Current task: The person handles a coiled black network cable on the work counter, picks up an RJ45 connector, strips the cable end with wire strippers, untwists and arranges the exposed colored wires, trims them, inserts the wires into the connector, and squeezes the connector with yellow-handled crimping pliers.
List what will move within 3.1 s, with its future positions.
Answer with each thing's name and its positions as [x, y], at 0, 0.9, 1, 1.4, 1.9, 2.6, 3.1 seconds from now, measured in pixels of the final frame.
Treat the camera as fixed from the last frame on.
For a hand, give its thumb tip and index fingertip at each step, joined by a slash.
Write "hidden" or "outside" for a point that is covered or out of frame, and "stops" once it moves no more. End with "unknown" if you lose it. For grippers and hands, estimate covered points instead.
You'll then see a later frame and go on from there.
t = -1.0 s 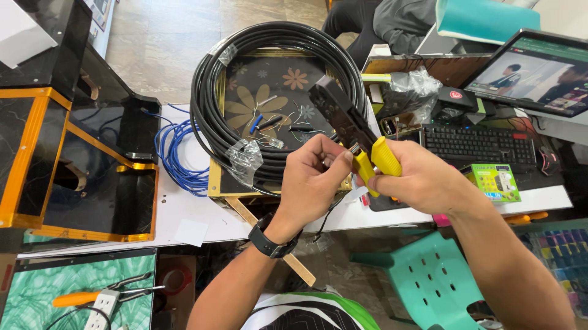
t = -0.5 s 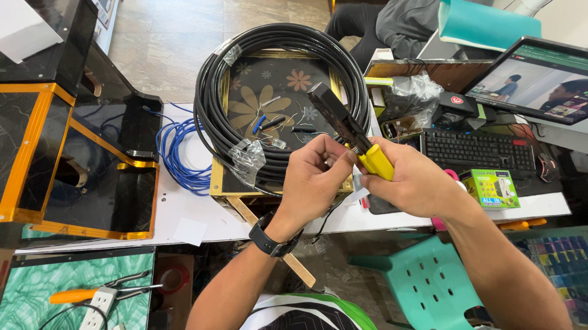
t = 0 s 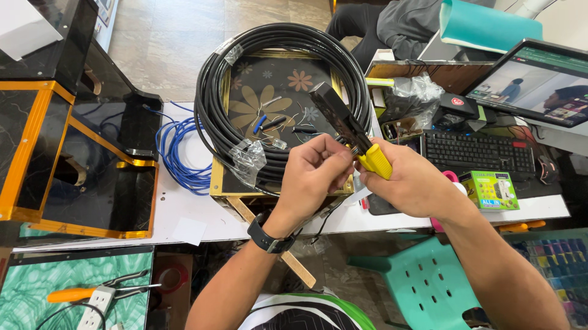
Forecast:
yellow-handled crimping pliers: [358, 140] [360, 139] [360, 139] [360, 142] [326, 86] [283, 91] [283, 91]
black network cable with RJ45 plug on its end: [342, 158] [343, 156] [343, 156] [344, 158] [323, 164] [334, 160] [336, 155]
small clear RJ45 connector: [279, 144] [279, 144] [279, 144] [279, 144] [279, 144] [276, 141] [308, 111]
left hand: [346, 153]/[348, 160] [350, 157]/[352, 159] [350, 155]/[352, 158] [355, 154]/[350, 161] [323, 164]/[323, 168] [335, 160]/[336, 163] [337, 157]/[338, 161]
right hand: [361, 179]/[354, 164] [357, 173]/[358, 159] [356, 172]/[358, 160] [360, 174]/[358, 159] [334, 129]/[336, 64] [293, 142]/[277, 131] [310, 120]/[302, 108]

